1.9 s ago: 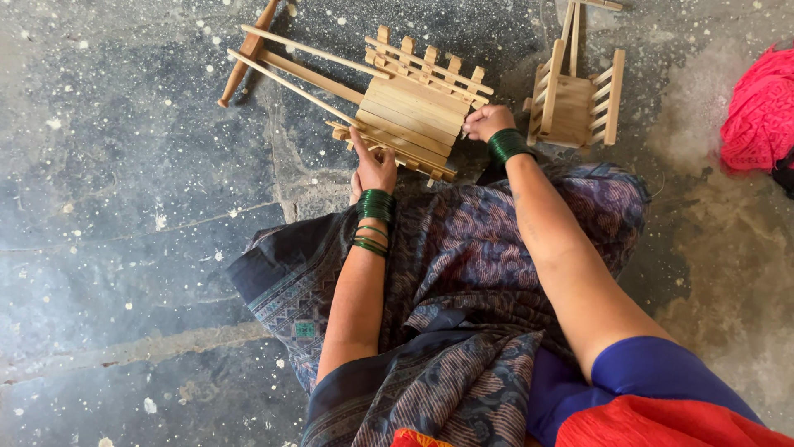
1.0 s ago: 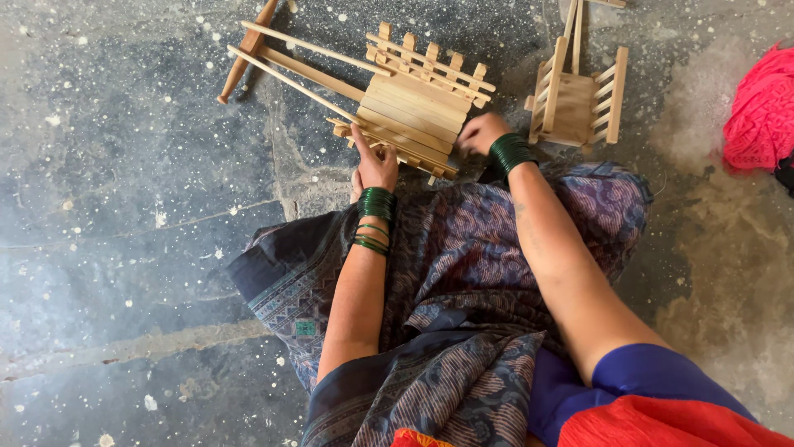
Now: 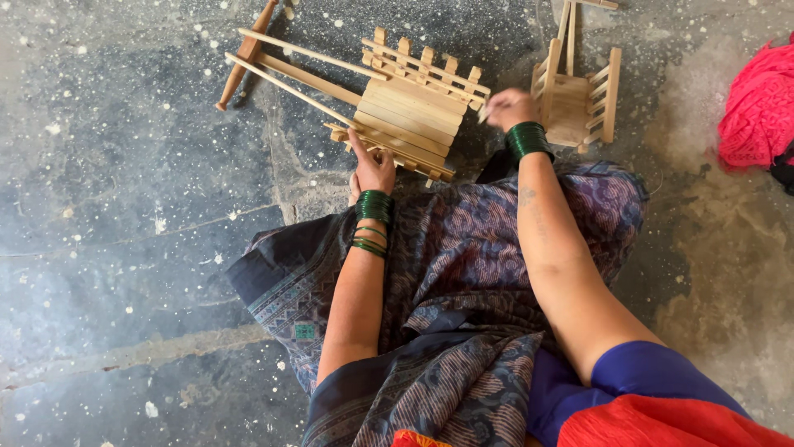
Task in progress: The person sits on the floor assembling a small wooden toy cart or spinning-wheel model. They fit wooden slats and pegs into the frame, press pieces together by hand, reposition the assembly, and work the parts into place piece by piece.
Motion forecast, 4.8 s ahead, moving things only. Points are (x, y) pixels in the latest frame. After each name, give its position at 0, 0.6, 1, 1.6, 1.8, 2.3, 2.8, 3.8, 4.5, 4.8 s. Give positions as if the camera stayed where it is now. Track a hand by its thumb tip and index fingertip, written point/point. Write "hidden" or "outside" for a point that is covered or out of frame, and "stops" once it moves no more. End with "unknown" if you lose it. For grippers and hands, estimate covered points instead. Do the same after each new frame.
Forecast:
left hand: (389, 146)/(341, 122) (389, 147)/(341, 120) (388, 148)/(342, 123) (391, 145)/(343, 120) (390, 146)/(343, 121) (392, 143)/(382, 129) (393, 145)/(384, 132) (398, 148)/(388, 135) stops
right hand: (478, 102)/(480, 98) (485, 86)/(484, 88) (484, 86)/(483, 88) (467, 76)/(460, 84) (460, 91)/(454, 100) (453, 92)/(446, 101) (444, 90)/(435, 100) (410, 75)/(406, 60) (415, 75)/(389, 51) (419, 87)/(395, 71)

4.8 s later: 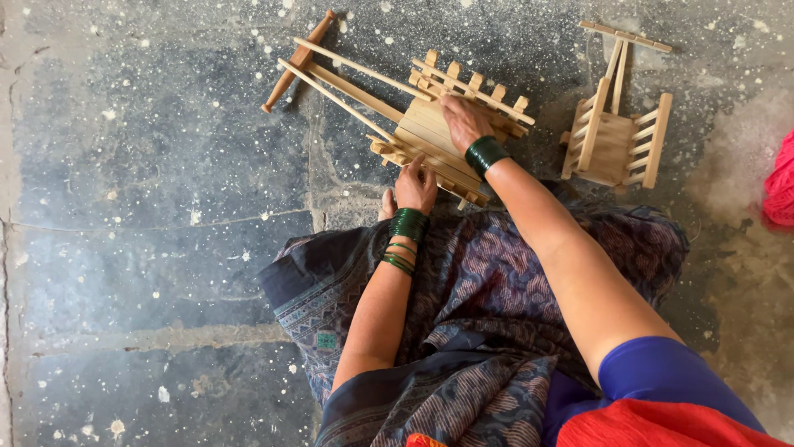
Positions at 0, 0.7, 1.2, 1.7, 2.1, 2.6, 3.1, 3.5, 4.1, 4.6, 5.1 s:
large wooden toy cart: (437, 135) (434, 137) (433, 137) (434, 136) (433, 138) (442, 134) (442, 134) (445, 130) (449, 119) (450, 136) (454, 147)
left hand: (431, 165)/(422, 152) (432, 170)/(423, 156) (431, 170)/(422, 154) (431, 170)/(422, 155) (432, 170)/(422, 155) (432, 166)/(424, 153) (427, 168)/(422, 153) (428, 168)/(425, 154) (452, 172)/(450, 166) (448, 157)/(423, 136) (443, 163)/(432, 147)
right hand: (458, 108)/(436, 89) (445, 108)/(420, 85) (439, 99)/(420, 80) (438, 104)/(431, 101) (425, 118)/(422, 114) (487, 78)/(473, 85) (467, 97)/(480, 90) (479, 89)/(478, 86) (502, 103)/(505, 108) (486, 155)/(482, 145) (489, 181)/(487, 157)

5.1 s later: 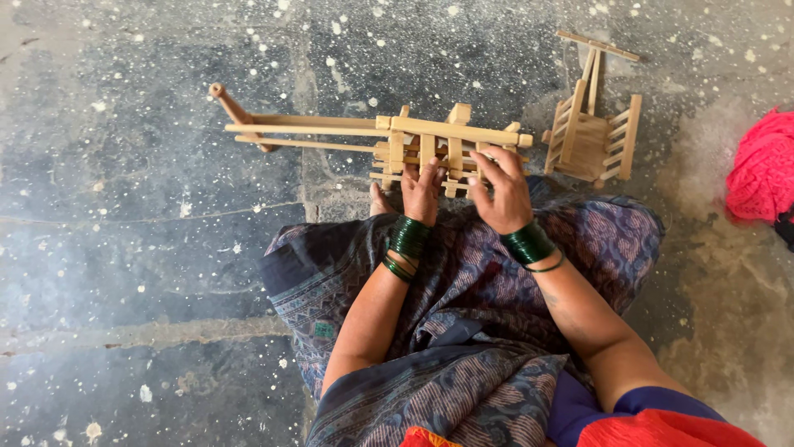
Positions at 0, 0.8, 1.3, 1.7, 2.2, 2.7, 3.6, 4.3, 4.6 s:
left hand: (431, 163)/(421, 148) (438, 159)/(432, 152) (442, 157)/(438, 147) (438, 157)/(435, 147) (441, 156)/(437, 146) (443, 159)/(437, 149) (444, 156)/(440, 148) stops
right hand: (476, 178)/(474, 154) (428, 120)/(428, 124) (421, 126)/(415, 139) (388, 122)/(389, 127) (398, 133)/(394, 133) (400, 139)/(397, 144) (405, 125)/(402, 133) (401, 137)/(389, 143) (391, 131)/(384, 139)

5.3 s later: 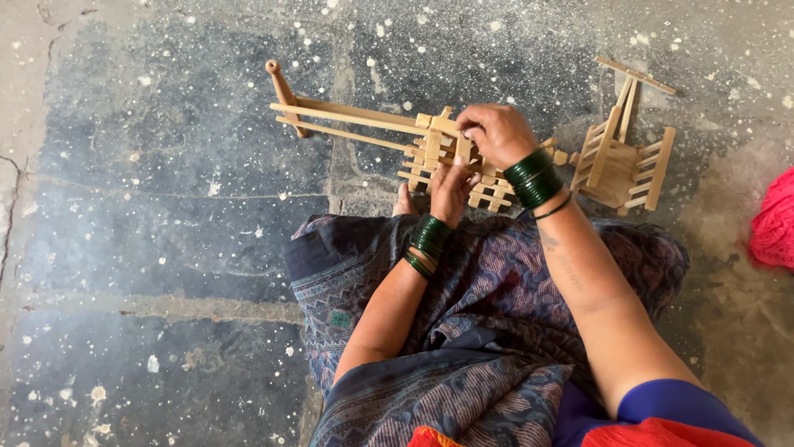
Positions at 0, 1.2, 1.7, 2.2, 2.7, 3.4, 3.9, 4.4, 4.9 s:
small piece of sandpaper: (463, 134) (455, 146) (459, 143) (519, 134) (497, 156) (494, 162) (487, 158) (479, 177) (477, 155)
left hand: (458, 159)/(463, 158) (441, 156)/(454, 151) stops
right hand: (466, 125)/(462, 128) (458, 140)/(453, 143) (459, 137)/(461, 136) (515, 131)/(512, 129) (504, 149)/(495, 147) (496, 163)/(485, 147) (491, 157)/(483, 149) (483, 172)/(481, 170) (483, 150)/(480, 151)

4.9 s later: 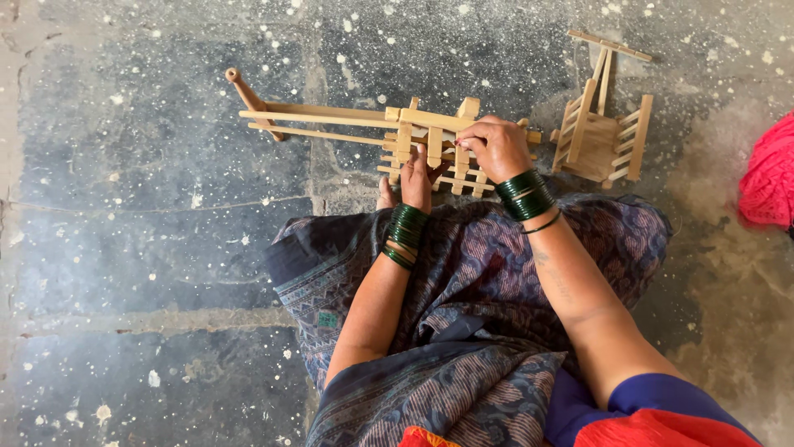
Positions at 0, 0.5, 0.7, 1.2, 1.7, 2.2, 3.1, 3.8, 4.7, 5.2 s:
small piece of sandpaper: (458, 142) (463, 145) (462, 148) (460, 128) (463, 160) (462, 158) (456, 138) (465, 157) (456, 140) (453, 141)
right hand: (464, 136)/(461, 137) (470, 149)/(461, 140) (469, 150)/(464, 142) (463, 122)/(467, 126) (471, 158)/(470, 159) (467, 160)/(469, 156) (461, 131)/(457, 135) (470, 150)/(467, 152) (459, 137)/(458, 139) (458, 139)/(458, 142)

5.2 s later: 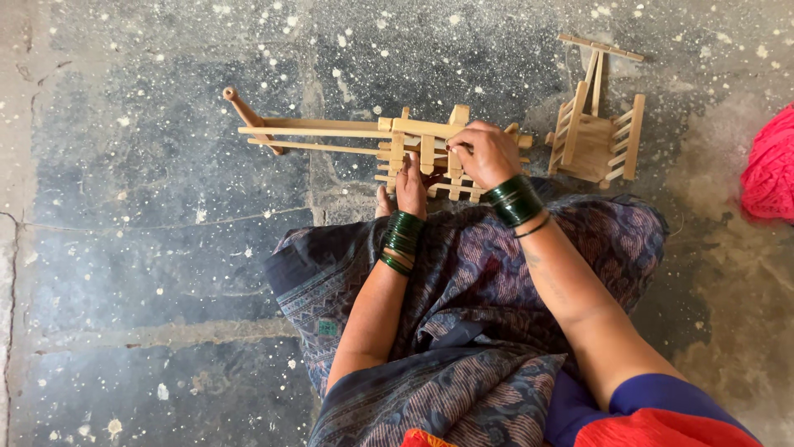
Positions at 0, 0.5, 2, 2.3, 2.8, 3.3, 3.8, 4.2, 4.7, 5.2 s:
small piece of sandpaper: (450, 148) hidden (477, 154) (484, 182) (487, 175) (489, 183) (506, 172) stops
right hand: (455, 145)/(455, 148) (449, 148)/(447, 152) (485, 150)/(482, 155) (489, 177)/(486, 180) (492, 173)/(490, 173) (495, 182)/(493, 181) (512, 169)/(510, 169) (518, 172)/(517, 166) stops

